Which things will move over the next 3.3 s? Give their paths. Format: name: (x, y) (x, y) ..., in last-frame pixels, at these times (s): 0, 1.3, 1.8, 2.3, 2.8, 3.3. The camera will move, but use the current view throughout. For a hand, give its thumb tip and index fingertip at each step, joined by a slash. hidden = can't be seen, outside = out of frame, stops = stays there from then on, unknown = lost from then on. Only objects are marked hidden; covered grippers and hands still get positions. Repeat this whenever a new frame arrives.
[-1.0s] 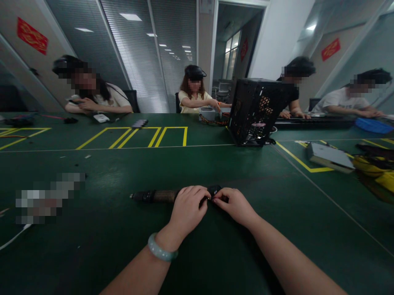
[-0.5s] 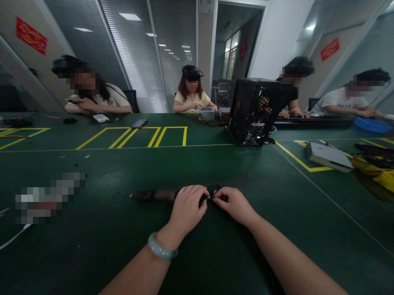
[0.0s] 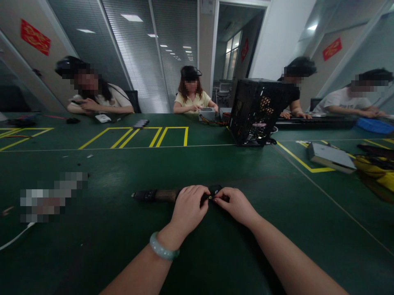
right hand: (216, 200)/(217, 202) (216, 199)/(216, 201) (215, 199)/(215, 201) (215, 200)/(218, 199) (215, 197)/(211, 192) (214, 195)/(210, 195)

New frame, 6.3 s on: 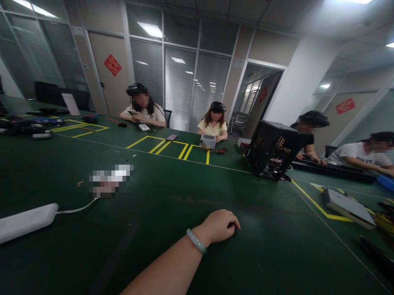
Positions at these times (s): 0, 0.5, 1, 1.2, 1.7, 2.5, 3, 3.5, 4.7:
black and brown electric screwdriver: (389, 265) (343, 222) (313, 194) (248, 188) (204, 200) (201, 200) (201, 201) (204, 202) (206, 203)
left hand: (236, 228)/(241, 231) (236, 225)/(242, 222) (236, 217)/(242, 215) (239, 228)/(244, 228) (239, 226)/(244, 225) (226, 203)/(230, 194) (227, 210)/(229, 201) (227, 210)/(232, 206) (227, 212)/(230, 210)

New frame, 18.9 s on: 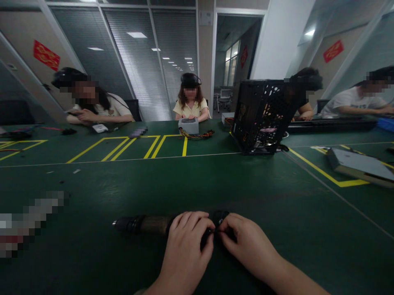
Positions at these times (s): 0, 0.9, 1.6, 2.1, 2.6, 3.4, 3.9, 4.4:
black and brown electric screwdriver: (169, 225) (170, 224) (167, 228) (169, 233) stops

